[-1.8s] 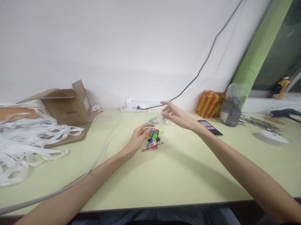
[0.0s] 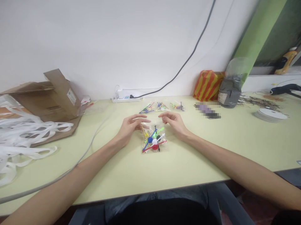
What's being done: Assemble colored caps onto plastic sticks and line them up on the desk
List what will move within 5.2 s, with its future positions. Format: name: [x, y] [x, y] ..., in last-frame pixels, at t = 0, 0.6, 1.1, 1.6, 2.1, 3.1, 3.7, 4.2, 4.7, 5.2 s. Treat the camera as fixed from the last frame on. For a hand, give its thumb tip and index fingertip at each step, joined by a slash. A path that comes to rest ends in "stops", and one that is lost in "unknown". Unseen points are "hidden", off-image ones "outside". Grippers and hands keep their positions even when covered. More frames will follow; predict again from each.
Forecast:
clear bag of colored sticks and caps: [153, 138] [152, 144] [154, 148] [154, 149] [154, 149] [156, 145] [156, 140] [156, 139] [157, 139] [156, 143]
left hand: [145, 119]/[147, 118] [149, 124]/[141, 127] [152, 128]/[150, 122] [153, 131]/[151, 132] [154, 131]/[151, 132] [150, 129]/[148, 131] [147, 126]/[145, 128] [146, 125]/[144, 127] [147, 126]/[145, 127] [148, 128]/[147, 128]
right hand: [162, 118]/[159, 118] [159, 118]/[158, 126] [153, 126]/[155, 129] [152, 130]/[154, 131] [151, 131]/[154, 132] [156, 128]/[158, 130] [159, 124]/[161, 126] [163, 123]/[164, 124] [162, 123]/[164, 124] [161, 125]/[162, 126]

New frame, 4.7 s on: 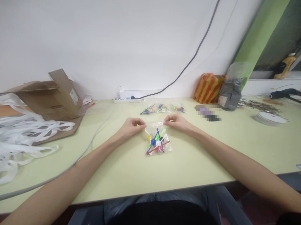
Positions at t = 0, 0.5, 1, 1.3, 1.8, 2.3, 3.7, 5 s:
clear bag of colored sticks and caps: [158, 140] [157, 144] [151, 142] [147, 141] [146, 140] [142, 135] hidden [128, 110]
clear plastic bag: [150, 109] [150, 109] [150, 109] [150, 109] [150, 109] [150, 109] [147, 109] [160, 125]
left hand: [148, 127]/[146, 128] [150, 129]/[148, 129] [147, 127]/[146, 127] [147, 126]/[145, 126] [146, 126]/[144, 125] [139, 121]/[138, 122] [133, 106]/[134, 104] [147, 123]/[148, 120]
right hand: [164, 124]/[165, 126] [162, 126]/[163, 127] [159, 126]/[161, 128] [159, 126]/[160, 128] [159, 126]/[160, 128] [160, 125]/[161, 127] [154, 117]/[148, 109] [169, 117]/[171, 121]

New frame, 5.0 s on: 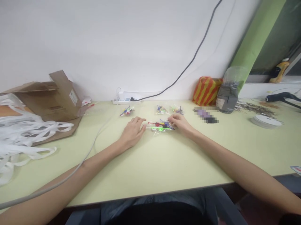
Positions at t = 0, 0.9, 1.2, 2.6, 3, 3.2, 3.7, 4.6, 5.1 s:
clear plastic bag: [159, 126] [179, 102] [177, 102] [147, 114] [140, 115] [132, 121] hidden hidden hidden
blue stick with cap: [166, 124] [159, 123] stops
white stick with cap: [153, 128] [148, 134] [148, 134] [148, 134] [148, 134] [148, 134] [148, 134] [144, 134] hidden
left hand: [146, 125]/[148, 122] [152, 135]/[152, 125] [153, 139]/[155, 126] [141, 117]/[145, 123] [132, 114]/[131, 119] [126, 122]/[123, 122] [139, 126]/[143, 123] [133, 125]/[134, 126] [134, 125]/[134, 126]
right hand: [167, 119]/[170, 123] [196, 93]/[198, 97] [194, 98]/[196, 103] [162, 119]/[165, 127] [164, 119]/[163, 123] [165, 119]/[165, 121] [158, 132]/[151, 125] [146, 148]/[139, 139] [154, 123]/[150, 120]

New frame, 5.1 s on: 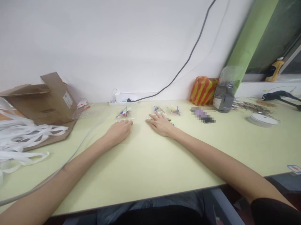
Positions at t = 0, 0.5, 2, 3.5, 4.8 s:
black plastic stick: hidden hidden [171, 120] [152, 126] [155, 134]
left hand: [130, 127]/[131, 127] [132, 128]/[132, 124] [134, 129]/[133, 126] [151, 130]/[153, 122] [150, 132]/[149, 131]
right hand: [151, 125]/[147, 121] [166, 121]/[163, 119] [171, 116]/[169, 117] [153, 128]/[154, 126] [156, 131]/[153, 121]

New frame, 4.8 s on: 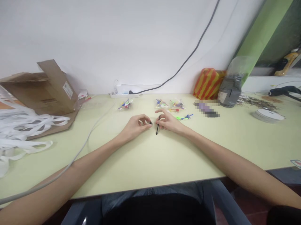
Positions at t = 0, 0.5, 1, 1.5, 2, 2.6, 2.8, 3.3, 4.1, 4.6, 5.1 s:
green plastic stick: [180, 118] [180, 118] [180, 118] [180, 118] [180, 118] [180, 118] [178, 118] [173, 117] [154, 121] [164, 117] [164, 120]
green round cap: [178, 118] [178, 118] [178, 118] [178, 118] [178, 118] [178, 118] [176, 118] [172, 118] [152, 124] [149, 121] [141, 117]
left hand: [153, 125]/[151, 123] [150, 124]/[148, 124] [150, 124]/[148, 124] [150, 124]/[148, 124] [150, 124]/[148, 124] [150, 124]/[148, 123] [149, 122]/[148, 122] [148, 119]/[149, 120] [155, 127]/[153, 126] [151, 123]/[151, 123] [145, 120]/[144, 118]
right hand: [158, 124]/[155, 114] [156, 127]/[154, 126] [154, 124]/[153, 125] [154, 124]/[152, 125] [154, 124]/[152, 125] [159, 117]/[155, 117] [169, 113]/[168, 114] [175, 118]/[176, 119] [156, 126]/[156, 124] [161, 122]/[161, 118] [163, 112]/[165, 109]

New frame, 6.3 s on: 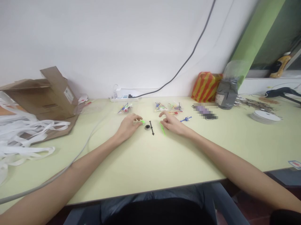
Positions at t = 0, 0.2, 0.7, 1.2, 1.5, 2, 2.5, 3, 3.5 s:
green plastic stick: [163, 128] [163, 129] [163, 130] [163, 130] [163, 130] [157, 130] [155, 129] stops
left hand: [144, 122]/[143, 121] [143, 123]/[143, 122] [142, 123]/[147, 122] [141, 123]/[147, 123] [142, 122]/[148, 121] [153, 135]/[151, 116] stops
right hand: [162, 123]/[160, 118] [162, 124]/[160, 121] [163, 124]/[159, 123] [162, 125]/[159, 124] [162, 127]/[161, 128] [156, 126]/[155, 128] stops

